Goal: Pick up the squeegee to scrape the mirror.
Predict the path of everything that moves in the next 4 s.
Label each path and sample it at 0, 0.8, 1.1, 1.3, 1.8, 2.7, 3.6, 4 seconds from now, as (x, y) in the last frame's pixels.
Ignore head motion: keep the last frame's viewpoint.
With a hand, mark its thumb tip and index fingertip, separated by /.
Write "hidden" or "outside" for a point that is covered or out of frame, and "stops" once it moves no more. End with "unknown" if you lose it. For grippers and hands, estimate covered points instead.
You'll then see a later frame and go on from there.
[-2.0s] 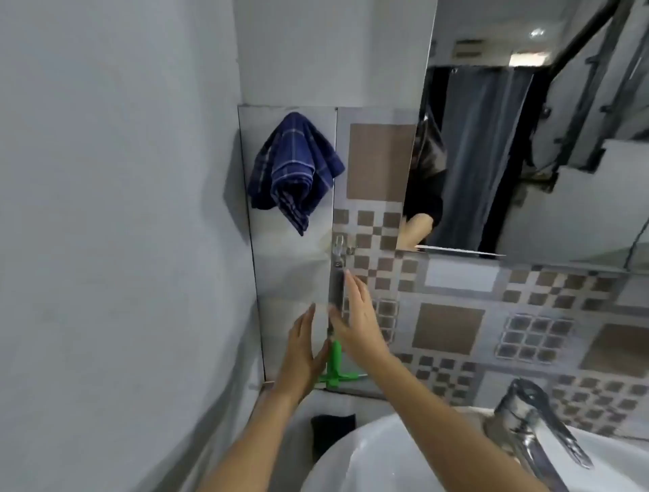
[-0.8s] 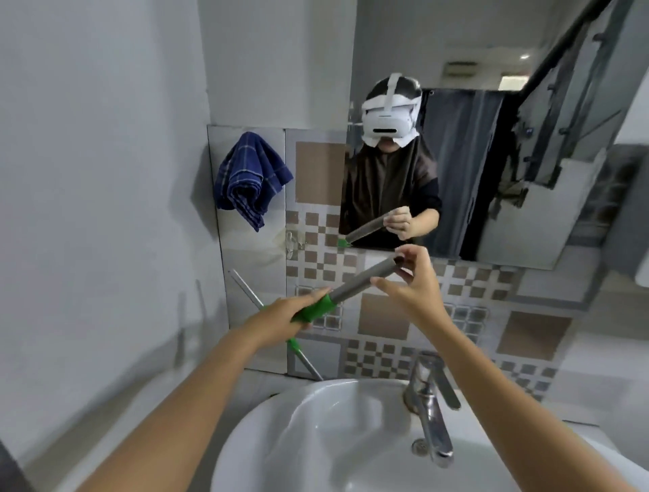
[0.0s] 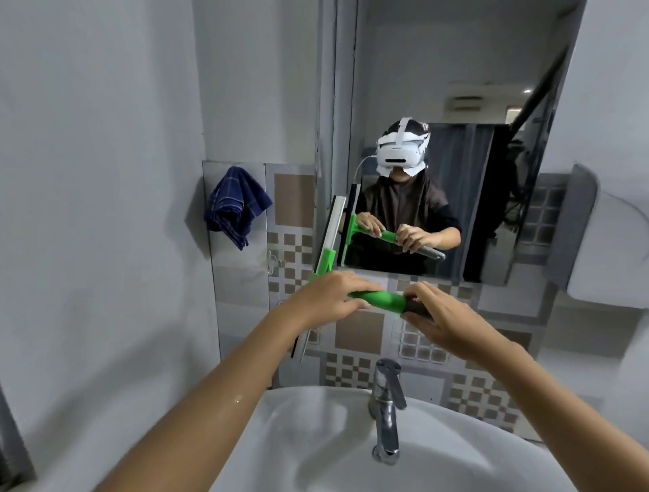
green and grey squeegee: (370, 297) (397, 35) (369, 22) (362, 14) (372, 2) outside outside outside
left hand: (367, 301)/(382, 280) (346, 154)/(329, 133) (349, 165)/(329, 130) (349, 165)/(330, 129) (349, 165)/(329, 130) stops
right hand: (401, 314)/(402, 299) (437, 47)/(434, 29) (405, 27)/(402, 15) (397, 17)/(392, 7) (412, 6)/outside outside (498, 9)/outside (521, 44)/outside

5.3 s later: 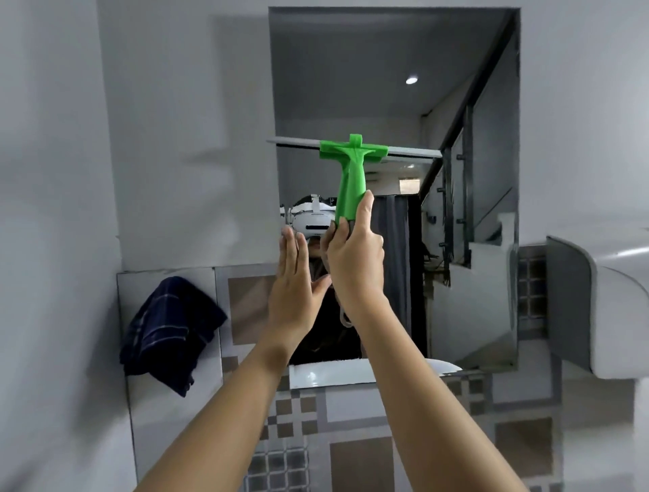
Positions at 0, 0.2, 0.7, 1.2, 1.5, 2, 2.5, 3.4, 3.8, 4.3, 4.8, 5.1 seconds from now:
green and grey squeegee: (352, 188) (357, 199) (392, 203) (447, 206) (480, 225) (471, 259) (421, 276) (385, 283) (430, 277) (471, 300) (484, 332) (482, 349)
left hand: (326, 273)/(296, 232) (344, 300)/(310, 255) (351, 314)/(312, 275) (351, 315)/(311, 275) (356, 320)/(315, 278) (349, 315)/(310, 277) (342, 349)/(314, 302) (349, 378)/(315, 340) (355, 376)/(314, 341) (342, 293)/(324, 262) (337, 286)/(323, 247) (337, 288)/(326, 249)
right hand: (344, 219)/(372, 189) (360, 236)/(381, 198) (421, 229)/(413, 189) (479, 231)/(468, 195) (514, 261)/(506, 222) (470, 295)/(491, 260) (401, 299)/(433, 280) (415, 320)/(404, 285) (472, 305)/(458, 272) (511, 346)/(500, 299) (504, 378)/(509, 334) (488, 389)/(503, 351)

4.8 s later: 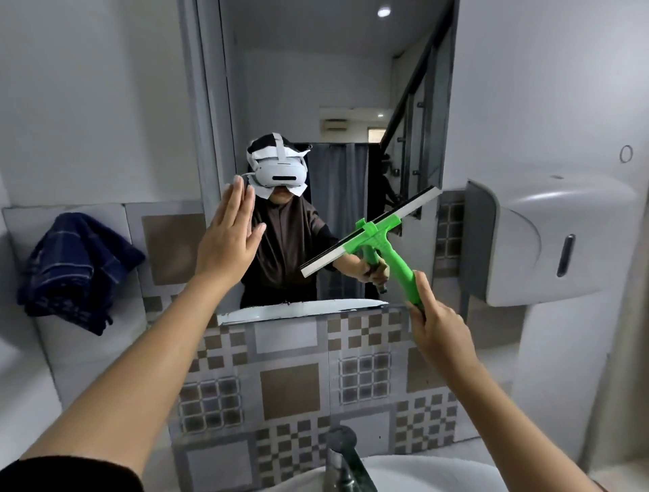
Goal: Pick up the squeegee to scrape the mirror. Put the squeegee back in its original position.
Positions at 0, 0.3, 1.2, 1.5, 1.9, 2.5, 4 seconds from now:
green and grey squeegee: (399, 269) (393, 284) (332, 327) (309, 343) (298, 361) (291, 369) (111, 425)
left hand: (263, 226)/(246, 185) (262, 228)/(248, 187) (251, 237)/(251, 195) (249, 242)/(250, 201) (248, 264)/(247, 221) (261, 263)/(254, 231) (120, 452)/(111, 405)
right hand: (411, 308)/(419, 270) (394, 318)/(412, 285) (319, 357)/(342, 330) (297, 375)/(321, 347) (292, 396)/(315, 363) (299, 412)/(312, 362) (120, 400)/(166, 339)

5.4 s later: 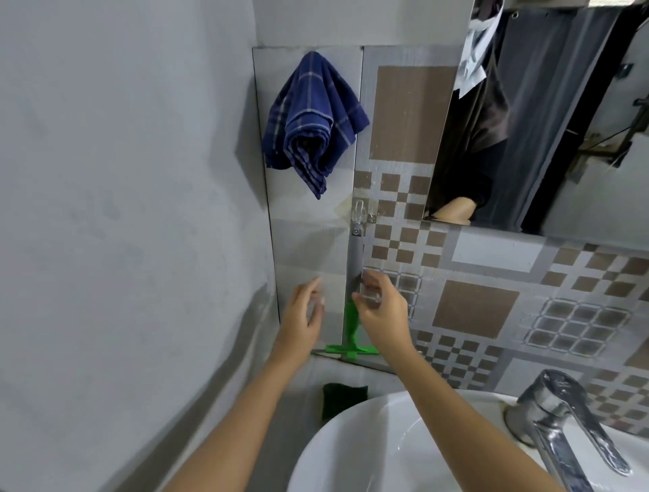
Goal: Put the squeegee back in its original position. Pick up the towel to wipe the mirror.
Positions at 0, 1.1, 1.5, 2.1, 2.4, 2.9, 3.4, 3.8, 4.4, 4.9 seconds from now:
blue plaid towel: (313, 122) (350, 107) (535, 108) outside outside outside outside outside outside outside
left hand: (322, 298)/(322, 275) (333, 47)/(333, 13) (505, 9)/outside outside outside outside outside outside (559, 35)/outside (532, 147)/(511, 79)
right hand: (353, 297)/(361, 273) (380, 11)/(362, 8) outside outside outside unknown

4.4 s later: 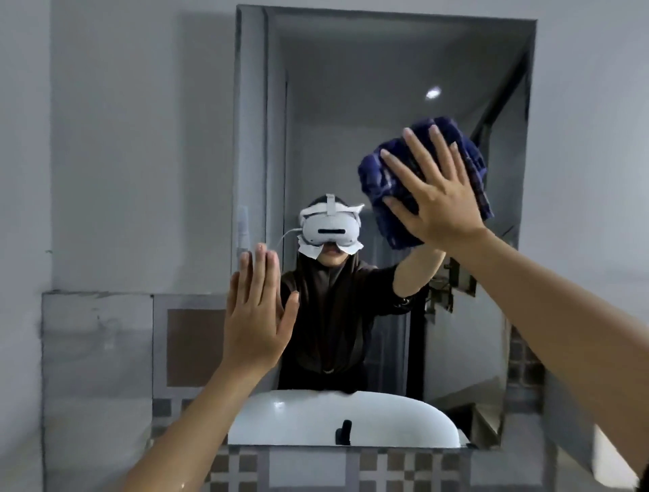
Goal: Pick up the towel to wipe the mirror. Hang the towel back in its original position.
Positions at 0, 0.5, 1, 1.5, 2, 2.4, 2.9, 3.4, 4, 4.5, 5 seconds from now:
blue plaid towel: (425, 183) (318, 234) (453, 277) (312, 319) (432, 334) (359, 383) (442, 408) (301, 424) (239, 423) outside (76, 490)
left hand: (293, 294)/(269, 253) (302, 370)/(271, 320) (304, 412)/(272, 364) (298, 420)/(276, 374) (282, 357)/(272, 322) (282, 272)/(271, 236) (280, 295)/(268, 259) (248, 363)/(254, 354) (214, 382)/(217, 384) (138, 475)/(158, 477) (37, 425)/(49, 427)
right hand: (380, 196)/(380, 154) (281, 224)/(308, 186) (410, 284)/(413, 245) (275, 315)/(294, 279) (396, 351)/(386, 315) (327, 356)/(363, 338) (410, 414)/(417, 375) (278, 395)/(322, 386) (212, 431)/(251, 394) outside (109, 431)/(103, 423)

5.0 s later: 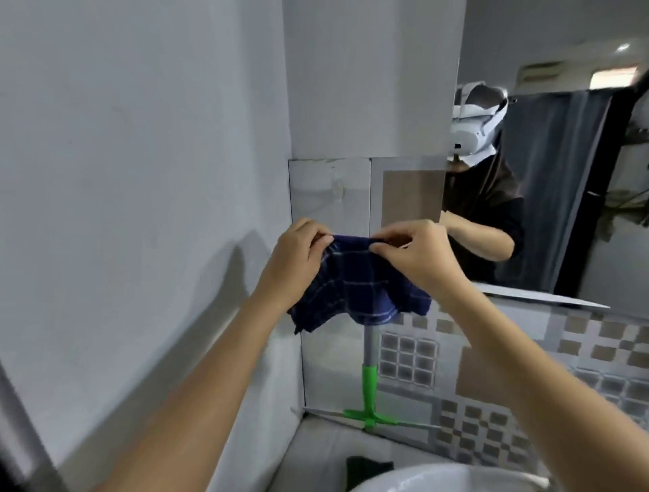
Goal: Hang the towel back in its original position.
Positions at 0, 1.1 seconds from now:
blue plaid towel: (357, 281) (331, 217)
left hand: (327, 237)/(331, 241) (324, 192)/(327, 177)
right hand: (373, 247)/(367, 242) (337, 195)/(342, 179)

